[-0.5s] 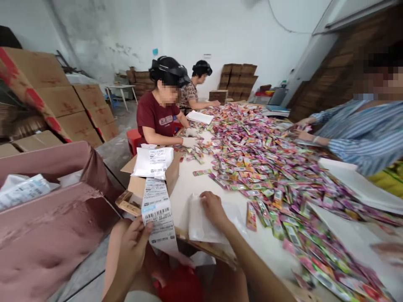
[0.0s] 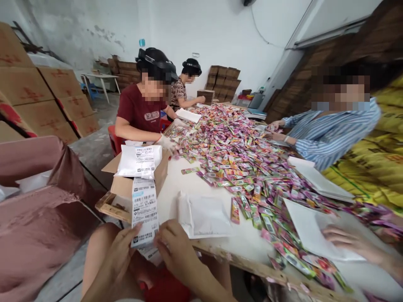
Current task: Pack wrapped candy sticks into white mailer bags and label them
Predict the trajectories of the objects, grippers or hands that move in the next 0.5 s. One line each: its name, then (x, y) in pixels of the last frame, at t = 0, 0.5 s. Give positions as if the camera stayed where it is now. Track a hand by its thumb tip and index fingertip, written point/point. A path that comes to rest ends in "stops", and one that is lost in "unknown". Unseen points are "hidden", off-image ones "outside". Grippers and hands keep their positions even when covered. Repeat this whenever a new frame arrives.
strip of shipping labels: (145, 206) (138, 214)
single shipping label: (146, 225) (193, 218)
left hand: (141, 223)/(148, 225) (140, 225)/(140, 228)
right hand: (162, 241)/(155, 242) (195, 200)/(194, 195)

